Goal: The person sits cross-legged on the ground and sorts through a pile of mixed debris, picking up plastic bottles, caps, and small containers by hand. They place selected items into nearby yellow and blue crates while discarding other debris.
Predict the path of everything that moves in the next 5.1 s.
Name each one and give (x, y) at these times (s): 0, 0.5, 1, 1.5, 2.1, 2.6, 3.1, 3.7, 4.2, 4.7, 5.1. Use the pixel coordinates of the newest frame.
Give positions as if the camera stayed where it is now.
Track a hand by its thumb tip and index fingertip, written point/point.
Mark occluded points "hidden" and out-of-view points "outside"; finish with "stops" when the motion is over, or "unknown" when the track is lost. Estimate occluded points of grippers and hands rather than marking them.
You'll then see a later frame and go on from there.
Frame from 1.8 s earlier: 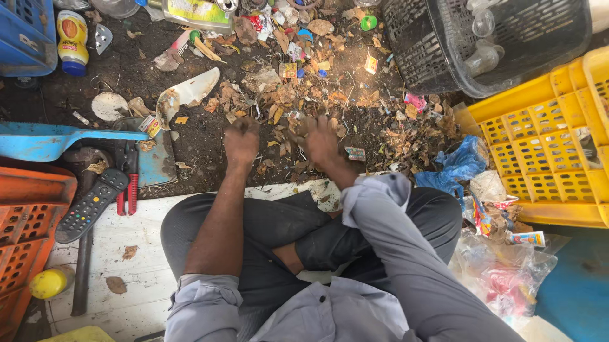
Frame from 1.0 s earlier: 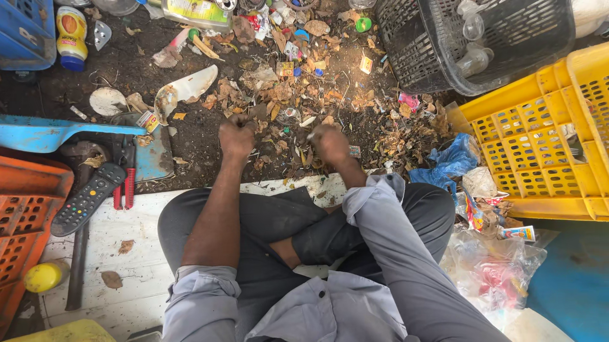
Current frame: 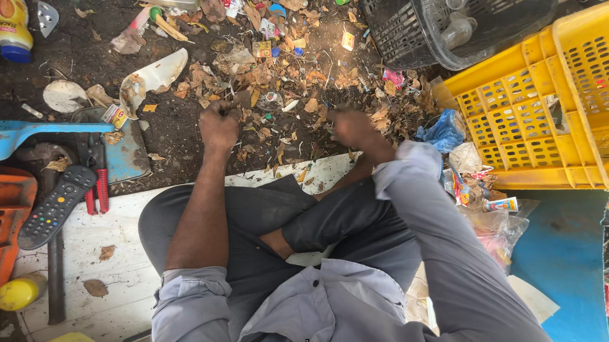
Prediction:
flat brown scrap piece: (241, 99) (243, 104) (228, 101) (223, 97) (228, 96) (237, 110) (257, 96) (297, 136) outside hidden hidden
left hand: (234, 113)/(232, 110) (236, 115)/(234, 112) (227, 111)/(226, 106) (222, 108)/(221, 106) (226, 106)/(226, 105) (226, 104)/(227, 94) (246, 111)/(242, 98) (286, 145)/(286, 137) outside (243, 108)/(238, 106) (268, 111)/(264, 107)
right hand: (337, 132)/(333, 116) (358, 107)/(361, 103) (312, 111)/(310, 109) (270, 120)/(270, 110) (279, 104)/(282, 99) (315, 99)/(310, 95) (567, 80)/(561, 68) (305, 146)/(303, 138) (300, 151)/(297, 142) (325, 104)/(327, 89) (311, 111)/(311, 103)

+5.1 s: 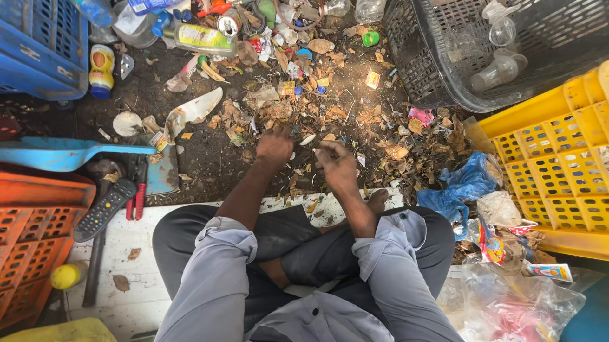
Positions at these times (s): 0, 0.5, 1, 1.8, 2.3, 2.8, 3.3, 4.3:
round clear plastic lid: hidden hidden hidden (301, 165) outside hidden hidden hidden
left hand: (285, 148)/(283, 144) (281, 131)/(280, 124) (293, 115)/(291, 109) (289, 175)/(281, 175) (238, 152)/(231, 148) (238, 141)/(234, 136) (241, 139)/(239, 135) (272, 153)/(272, 149)
right hand: (318, 152)/(320, 145) (315, 157)/(317, 150) (315, 157)/(316, 150) (312, 165)/(318, 156) outside (326, 142)/(330, 123) (316, 156)/(316, 143) (321, 155)/(321, 155)

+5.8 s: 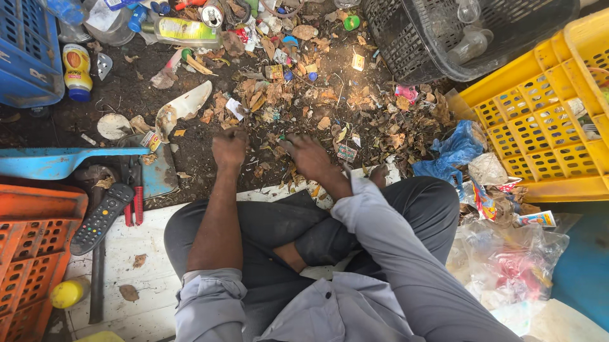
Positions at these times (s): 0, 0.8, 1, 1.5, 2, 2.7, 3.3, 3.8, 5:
small white bottle cap: hidden hidden (255, 151) (258, 152) (261, 152) (261, 148) (261, 145) (261, 139) (208, 147)
left hand: (242, 132)/(243, 129) (270, 138)/(275, 150) (261, 135)/(264, 143) (257, 135)/(261, 142) (269, 140)/(269, 145) (267, 136)/(265, 139) (263, 130)/(263, 131) (256, 119)/(262, 125) (192, 148)/(190, 144)
right hand: (299, 150)/(287, 139) (307, 142)/(306, 132) (315, 156)/(305, 146) (300, 132)/(302, 126) (299, 129)/(303, 132) (315, 133)/(316, 135) (322, 111)/(319, 106) (323, 102)/(319, 102) (298, 165)/(295, 157)

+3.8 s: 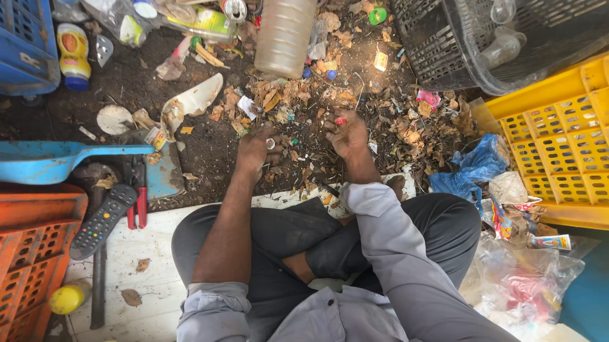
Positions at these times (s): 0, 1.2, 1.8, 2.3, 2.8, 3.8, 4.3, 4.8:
small white bottle cap: (270, 143) (206, 168) (233, 158) (254, 150) (292, 147) (404, 122) hidden hidden
left hand: (268, 127)/(273, 133) (201, 159)/(198, 154) (196, 151)/(198, 147) (249, 152)/(247, 140) (210, 154)/(214, 146) (257, 150)/(256, 150) unknown
right hand: (339, 110)/(335, 109) (310, 175)/(306, 166) outside (256, 156)/(252, 146) (295, 148)/(293, 143) (413, 117)/(408, 110) (455, 157)/(447, 147) unknown

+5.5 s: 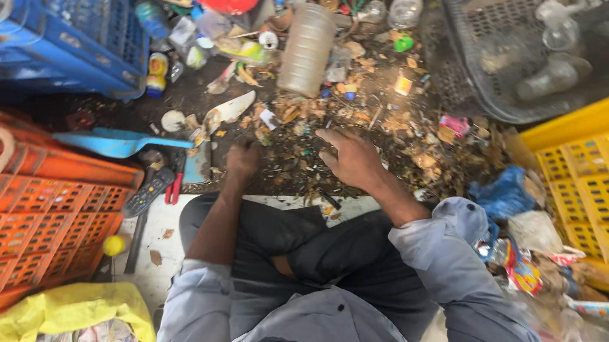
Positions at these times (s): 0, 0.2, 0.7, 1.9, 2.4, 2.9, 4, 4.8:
crumpled cream wrapper: hidden hidden (304, 134) (389, 125) stops
white paper scrap: (269, 119) (261, 122) hidden (319, 187) stops
left hand: (258, 144)/(253, 141) (269, 118)/(251, 108) (320, 161)/(321, 153) (302, 153)/(294, 141) (302, 164)/(301, 153) (285, 173)/(286, 168) (286, 146)/(280, 140) (272, 144)/(279, 145)
right hand: (327, 158)/(326, 140) (316, 178)/(311, 155) (336, 144)/(341, 121) (343, 144)/(347, 123) (335, 152)/(336, 134) (326, 145)/(330, 132) (316, 134)/(316, 132) (325, 132)/(325, 126)

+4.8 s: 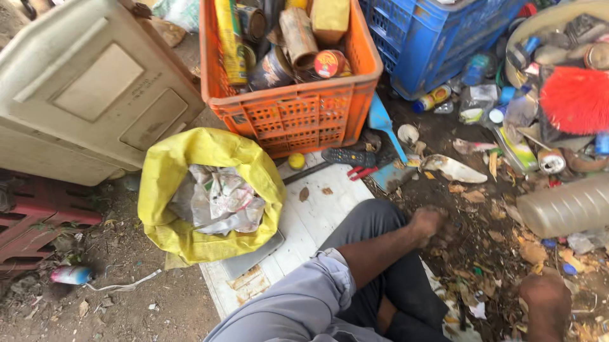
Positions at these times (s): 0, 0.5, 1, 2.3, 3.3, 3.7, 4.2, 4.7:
blue bottle cap: (569, 269) (569, 269) hidden hidden hidden hidden (439, 255) (443, 268)
dark blue bottle cap: (549, 243) (549, 243) hidden hidden (439, 256) (442, 250) hidden hidden
yellow plastic strip: hidden hidden (441, 254) hidden hidden hidden (432, 262) (442, 278)
left hand: (452, 221)/(456, 229) (451, 232)/(448, 237) (454, 234)/(459, 240) (470, 253)/(473, 249) (460, 243)/(462, 238) (458, 244)/(460, 237) (457, 249)/(458, 241) (471, 257)/(469, 269)
right hand: (519, 270)/(521, 263) (509, 239)/(509, 233) (545, 316)/(549, 312) (506, 271)/(518, 269) outside outside (458, 318)/(462, 313) (507, 315)/(508, 309)

